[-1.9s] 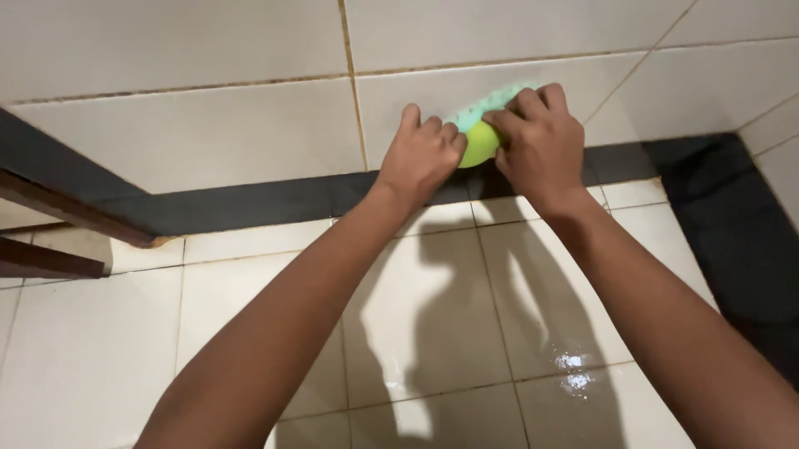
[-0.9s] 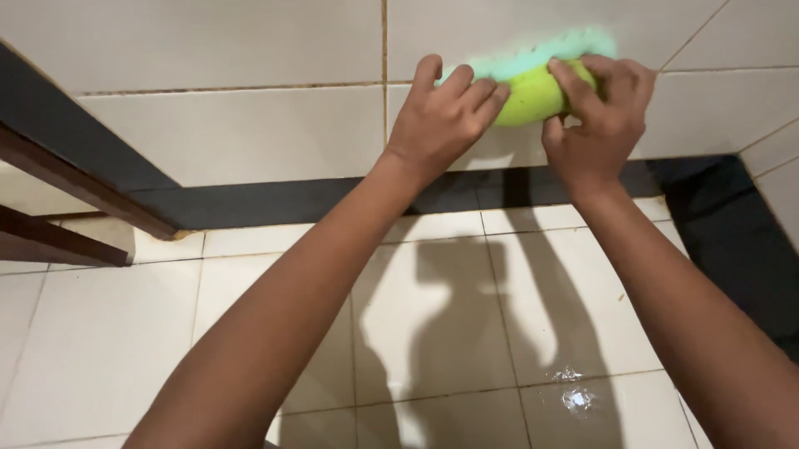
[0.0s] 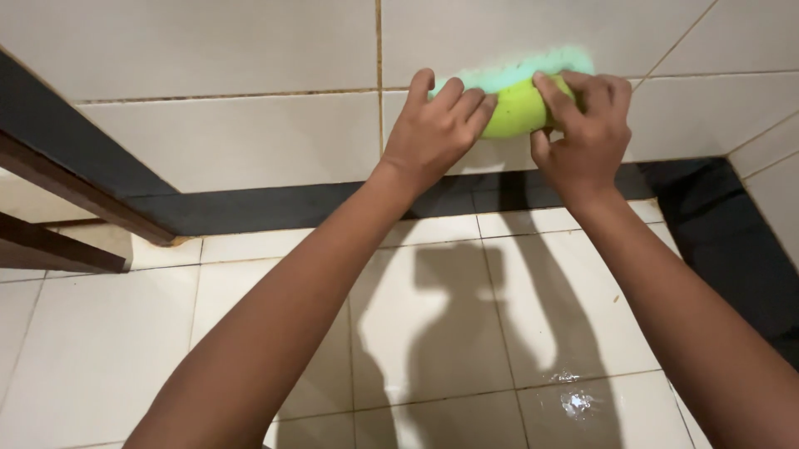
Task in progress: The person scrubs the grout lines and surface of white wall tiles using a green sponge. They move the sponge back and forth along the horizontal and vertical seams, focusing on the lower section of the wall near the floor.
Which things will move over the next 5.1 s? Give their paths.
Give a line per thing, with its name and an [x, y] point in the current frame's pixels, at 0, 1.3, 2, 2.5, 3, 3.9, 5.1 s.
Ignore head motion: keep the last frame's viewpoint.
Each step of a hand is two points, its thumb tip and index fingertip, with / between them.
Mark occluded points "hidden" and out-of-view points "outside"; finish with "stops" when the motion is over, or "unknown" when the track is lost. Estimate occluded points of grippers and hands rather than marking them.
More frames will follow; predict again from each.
green sponge: [514, 102] [535, 82] [517, 103] [551, 46] [548, 45] outside outside
left hand: [471, 110]/[488, 88] [476, 98]/[494, 78] [469, 120]/[488, 96] [483, 75]/[509, 45] [482, 67]/[507, 30] [492, 1]/outside [536, 10]/outside
right hand: [555, 122]/[539, 81] [578, 111]/[561, 75] [555, 121]/[539, 84] [583, 103]/[583, 47] [572, 89]/[584, 30] outside outside

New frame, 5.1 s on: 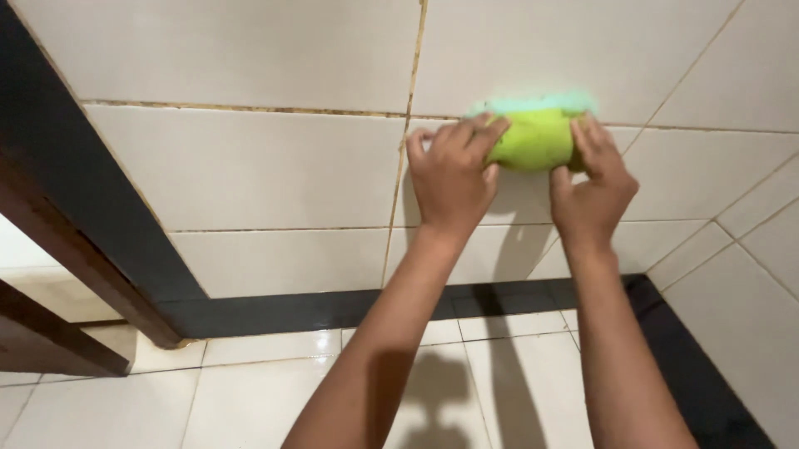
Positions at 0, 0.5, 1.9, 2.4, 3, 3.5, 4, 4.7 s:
green sponge: [533, 135] [539, 142] [543, 160] [587, 164] [598, 165] [599, 156] [609, 173] [647, 151]
left hand: [489, 166]/[505, 123] [491, 170]/[509, 124] [496, 166]/[513, 131] [529, 184]/[545, 137] [550, 198]/[557, 141] [548, 196]/[564, 129] [561, 219]/[586, 152] [602, 188]/[630, 121]
right hand: [562, 163]/[572, 117] [587, 161]/[593, 118] [578, 183]/[580, 138] [637, 194]/[629, 133] [649, 192]/[639, 129] [639, 177]/[628, 124] [642, 188]/[634, 138] [686, 176]/[700, 121]

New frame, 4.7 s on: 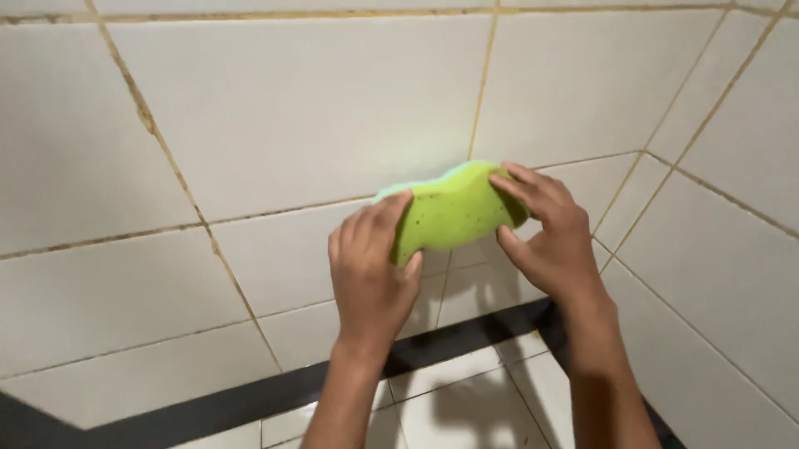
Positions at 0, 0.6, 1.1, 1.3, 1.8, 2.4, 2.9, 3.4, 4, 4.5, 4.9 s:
green sponge: [451, 208] [409, 219] [426, 219] [451, 217] [481, 214] [528, 190] [526, 174] [522, 207] [531, 221] [540, 231] [566, 201]
left hand: [418, 251]/[409, 190] [374, 252]/[359, 193] [393, 255]/[378, 201] [417, 255]/[403, 202] [453, 259]/[444, 197] [474, 219]/[486, 173] [475, 207]/[495, 162] [490, 250]/[492, 205] [502, 254]/[506, 213] [509, 261]/[517, 227] [528, 244]/[541, 209]
right hand: [505, 222]/[497, 168] [461, 238]/[448, 183] [471, 234]/[457, 183] [494, 233]/[479, 185] [520, 229]/[499, 182] [560, 209]/[551, 163] [555, 195]/[553, 152] [562, 224]/[554, 191] [565, 231]/[565, 205] [569, 236]/[572, 215] [593, 209]/[600, 192]

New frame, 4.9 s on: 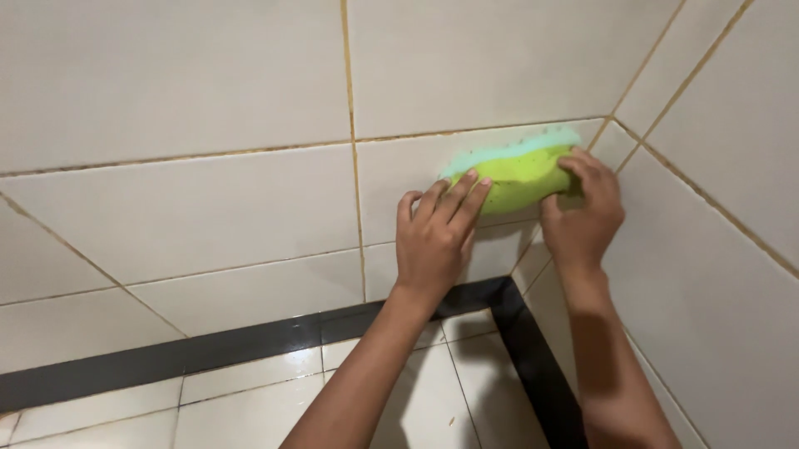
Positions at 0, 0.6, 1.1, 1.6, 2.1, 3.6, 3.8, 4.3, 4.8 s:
green sponge: [519, 175] [519, 171] [484, 198] [460, 226] [442, 205] [443, 242] [452, 239] [458, 240] [460, 249]
left hand: [472, 220]/[485, 181] [476, 210]/[489, 172] [449, 226]/[455, 186] [424, 250]/[431, 217] [405, 235]/[408, 199] [403, 266]/[410, 238] [412, 260]/[420, 235] [415, 262]/[424, 237] [418, 263]/[428, 244]
right hand: [553, 187]/[561, 167] [560, 181]/[564, 153] [517, 214]/[524, 184] [492, 236]/[494, 210] [479, 212]/[479, 187] [470, 255]/[468, 230] [478, 246]/[481, 223] [484, 249]/[487, 229] [485, 260]/[483, 238]

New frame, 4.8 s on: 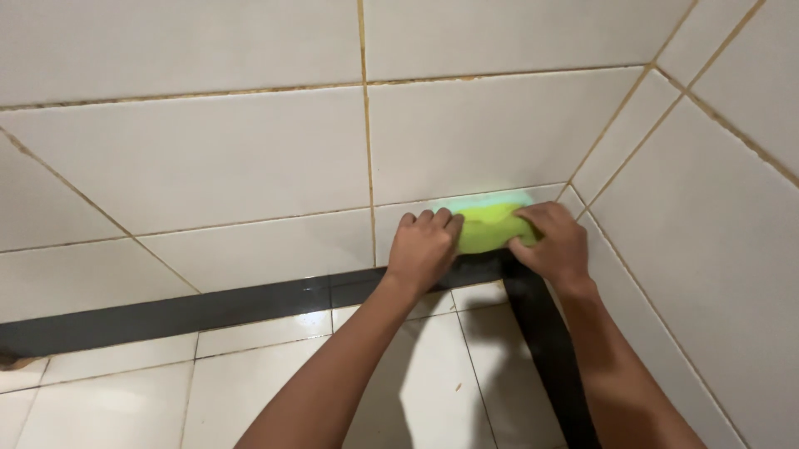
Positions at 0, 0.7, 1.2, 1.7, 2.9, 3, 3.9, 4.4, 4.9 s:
green sponge: [489, 224] [506, 215] [507, 216] [490, 234] [452, 248] [453, 248] [449, 240] [449, 242] [457, 250]
left hand: [445, 237]/[456, 218] [455, 242]/[475, 212] [461, 234]/[476, 213] [448, 242]/[457, 234] [408, 252]/[414, 250] [407, 251]/[415, 247] [405, 242]/[412, 239] [407, 246]/[413, 244] [414, 251]/[419, 248]
right hand: [515, 236]/[515, 213] [530, 230]/[539, 208] [528, 227]/[539, 208] [517, 246]/[520, 219] [476, 262]/[477, 235] [476, 264]/[477, 237] [474, 253]/[471, 221] [475, 261]/[472, 228] [475, 270]/[467, 238]

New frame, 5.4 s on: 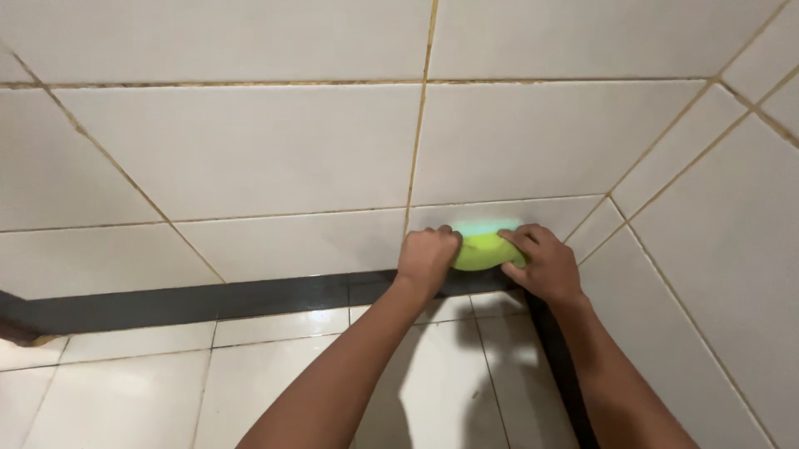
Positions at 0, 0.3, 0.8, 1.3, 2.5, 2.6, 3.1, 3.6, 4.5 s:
green sponge: [483, 248] [495, 239] [495, 243] [495, 240] [505, 231] [504, 232] [514, 227] [511, 208] [513, 215]
left hand: [444, 249]/[448, 248] [449, 245]/[456, 240] [455, 245]/[461, 243] [454, 243]/[460, 240] [459, 239]/[472, 227] [460, 241]/[471, 230] [486, 254]/[503, 204] [486, 237]/[499, 193] [471, 228]/[492, 197]
right hand: [507, 264]/[504, 232] [514, 257]/[517, 225] [516, 266]/[515, 232] [518, 255]/[520, 222] [526, 248]/[534, 211] [526, 251]/[533, 213] [533, 240]/[537, 207] [538, 232]/[550, 196] [540, 239]/[543, 197]

